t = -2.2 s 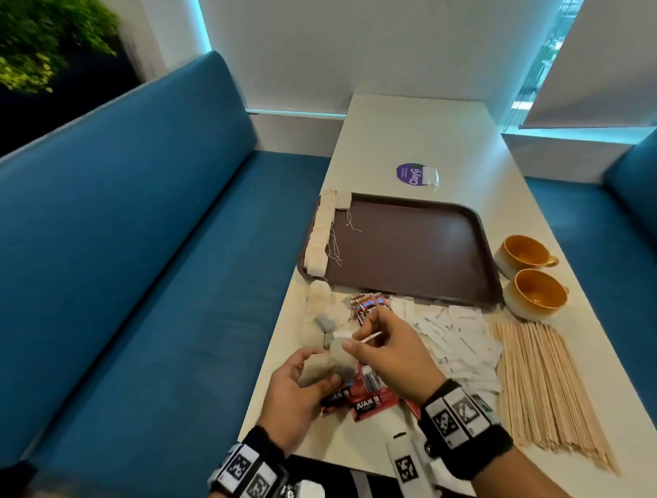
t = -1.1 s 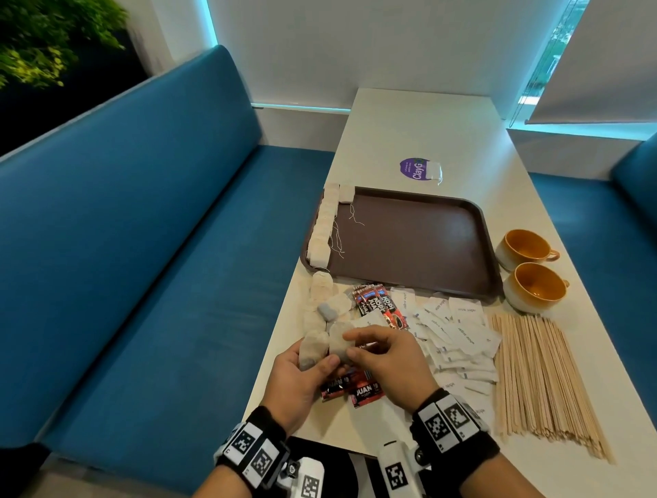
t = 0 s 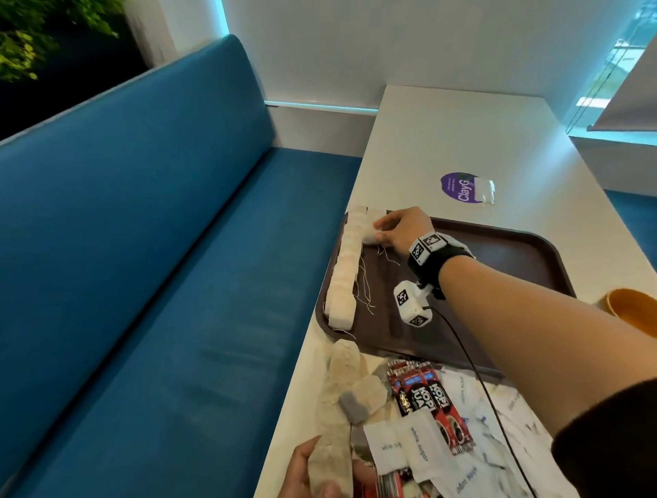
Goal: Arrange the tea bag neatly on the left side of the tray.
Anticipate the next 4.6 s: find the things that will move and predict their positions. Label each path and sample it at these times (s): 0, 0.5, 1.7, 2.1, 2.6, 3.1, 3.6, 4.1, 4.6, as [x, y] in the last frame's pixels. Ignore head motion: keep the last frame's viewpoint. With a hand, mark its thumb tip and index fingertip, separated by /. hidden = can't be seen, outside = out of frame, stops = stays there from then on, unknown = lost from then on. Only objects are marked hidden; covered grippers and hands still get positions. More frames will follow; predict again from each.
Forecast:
white tea bag: [331, 464] [331, 470] outside [379, 495] [384, 487] [424, 225] [372, 243] stops
white tea bag: hidden hidden outside outside [348, 482] [360, 489] [362, 496] [360, 493] outside
left hand: [358, 485]/[363, 461] outside/[350, 462] outside/[371, 491] outside/[362, 481] [353, 491]/[360, 464] [368, 497]/[361, 473] outside outside/[366, 491] outside/[366, 484]
right hand: [366, 239]/[376, 229] [384, 233]/[381, 230] outside outside [396, 492]/[391, 466] [426, 241]/[427, 222] [370, 247]/[373, 237] [386, 254]/[381, 243] outside/[375, 460]

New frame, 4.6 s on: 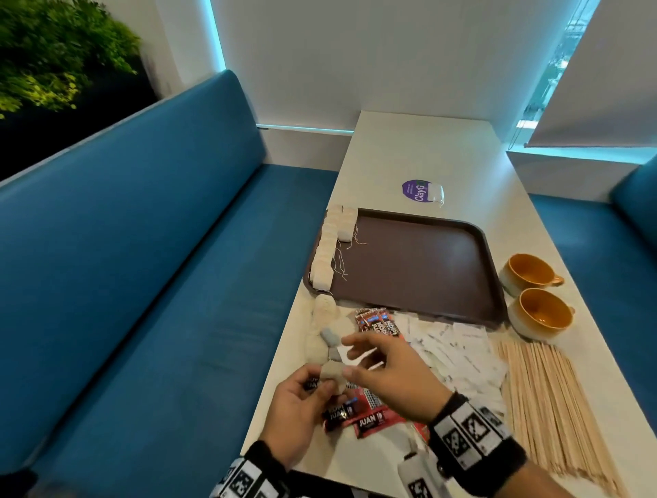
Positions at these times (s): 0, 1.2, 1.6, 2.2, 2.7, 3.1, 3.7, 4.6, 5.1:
white tea bag: [333, 374] [398, 348] [386, 244] [346, 246] [344, 236] stops
beige tea bag: [336, 333] hidden [353, 323] [287, 349] [265, 368] [283, 401] [281, 396] [289, 393] [293, 386]
beige tea bag: [317, 349] [317, 349] [317, 349] [317, 349] [317, 349] [317, 349] [321, 344] [340, 345] [344, 323]
left hand: [335, 383]/[338, 374] [347, 337]/[345, 316] [344, 329]/[334, 328] [299, 333]/[287, 343] [275, 344]/[274, 354] [294, 400]/[309, 402] [291, 386]/[306, 386] [312, 384]/[314, 385] [282, 362]/[312, 362]
right hand: [343, 372]/[342, 346] [406, 346]/[399, 338] [389, 239]/[391, 233] [346, 237]/[347, 239] [347, 225]/[350, 220] [319, 338]/[322, 324] [327, 332]/[330, 332] [335, 350]/[336, 328] [347, 318]/[350, 316]

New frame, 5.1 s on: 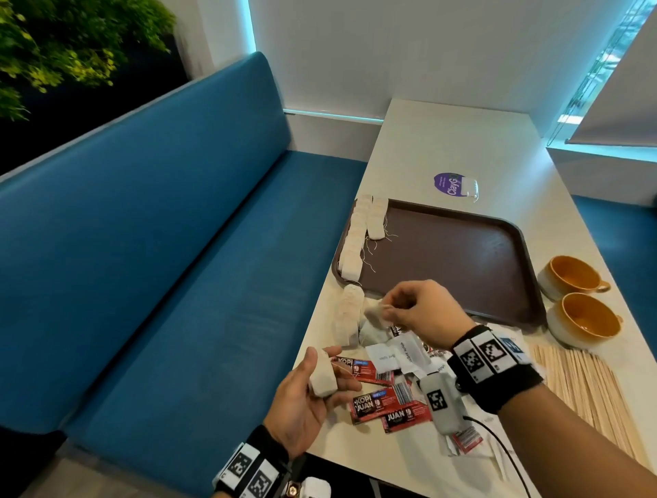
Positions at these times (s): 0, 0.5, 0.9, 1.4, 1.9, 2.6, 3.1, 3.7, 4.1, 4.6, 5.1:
beige tea bag: [377, 315] [339, 386] hidden hidden hidden hidden hidden hidden hidden hidden hidden
beige tea bag: [347, 325] [347, 325] [347, 325] [349, 329] [347, 340] hidden hidden hidden hidden hidden hidden
beige tea bag: [351, 299] [351, 299] [351, 299] [351, 299] [351, 299] [350, 312] [349, 306] [360, 311] [339, 373] hidden hidden
left hand: [313, 349]/[342, 352] [310, 344]/[354, 356] [345, 376]/[354, 364] [340, 367]/[343, 354] [321, 349]/[346, 352] [350, 385]/[346, 356] [350, 386]/[347, 356] [335, 353]/[345, 351] [330, 345]/[357, 358] [349, 383]/[343, 360] [346, 371]/[343, 349]
right hand: [380, 310]/[383, 309] [333, 366]/[329, 363] [358, 305]/[357, 306] [349, 323]/[349, 311] [354, 333]/[354, 331] [347, 317]/[365, 314] [343, 311]/[354, 306] [357, 324]/[359, 297] [338, 376]/[335, 345] [381, 301]/[378, 296] [364, 331]/[362, 324]

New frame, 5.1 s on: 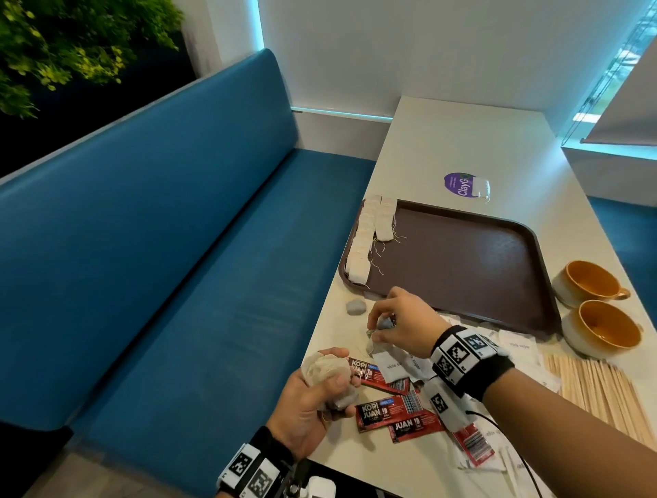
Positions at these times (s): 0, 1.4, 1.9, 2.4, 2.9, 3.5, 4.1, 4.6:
grayish tea bag: [380, 331] [352, 367] [358, 373] hidden hidden hidden hidden hidden
grayish tea bag: hidden hidden hidden [362, 350] [354, 339] [358, 342] [347, 376] hidden
left hand: [353, 379]/[351, 355] [352, 376]/[355, 367] [320, 346]/[359, 359] [353, 386]/[354, 360] [346, 375]/[345, 352] [354, 386]/[345, 349] [352, 380]/[355, 361] [356, 389]/[347, 363]
right hand: [372, 336]/[370, 329] [348, 361]/[348, 349] [366, 349]/[366, 348] [366, 330]/[368, 321] [363, 350]/[360, 344] [358, 333]/[360, 331] [339, 380]/[340, 366] [388, 324]/[401, 308]

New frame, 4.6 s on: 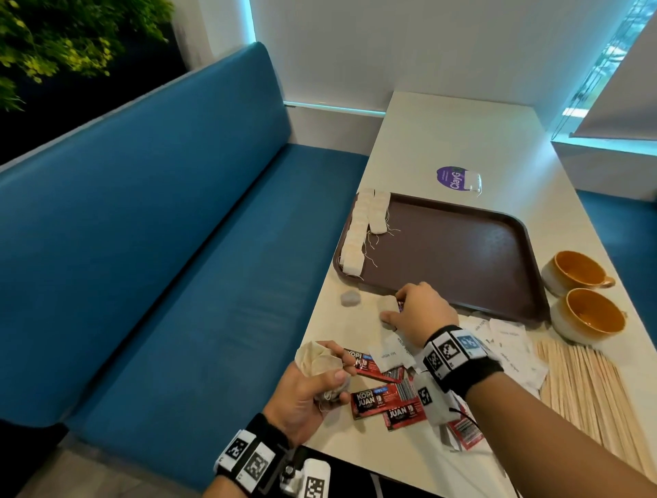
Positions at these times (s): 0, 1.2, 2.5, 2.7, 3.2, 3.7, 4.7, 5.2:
bunch of tea bags: [319, 366] [320, 365] [327, 369] [350, 373] [365, 370] [349, 355] [328, 355] [330, 351]
small grayish tea bag: [350, 298] [352, 298] [415, 312] [409, 372] [404, 366] [398, 313] [377, 234] [375, 234]
left hand: [351, 376]/[342, 352] [347, 369]/[344, 352] [357, 379]/[348, 356] [381, 387]/[371, 363] [399, 376]/[387, 369] [374, 348]/[377, 350] [350, 361]/[347, 349] [352, 372]/[353, 346]
right hand: [382, 314]/[395, 299] [352, 308]/[347, 287] [410, 322]/[417, 308] [406, 386]/[410, 358] [414, 357]/[412, 352] [400, 322]/[400, 312] [375, 233]/[384, 222] [390, 246]/[391, 244]

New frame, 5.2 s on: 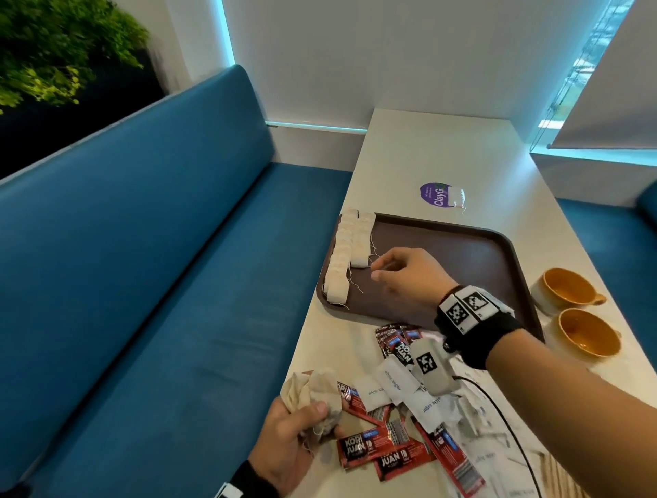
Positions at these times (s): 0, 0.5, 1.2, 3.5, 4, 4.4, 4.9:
white tea bag: hidden [342, 405] [361, 373] [357, 271] stops
left hand: [336, 422]/[337, 389] [351, 413]/[339, 395] [345, 404]/[336, 386] unknown
right hand: [373, 274]/[374, 272] [353, 413]/[348, 406] [364, 391]/[364, 358] unknown

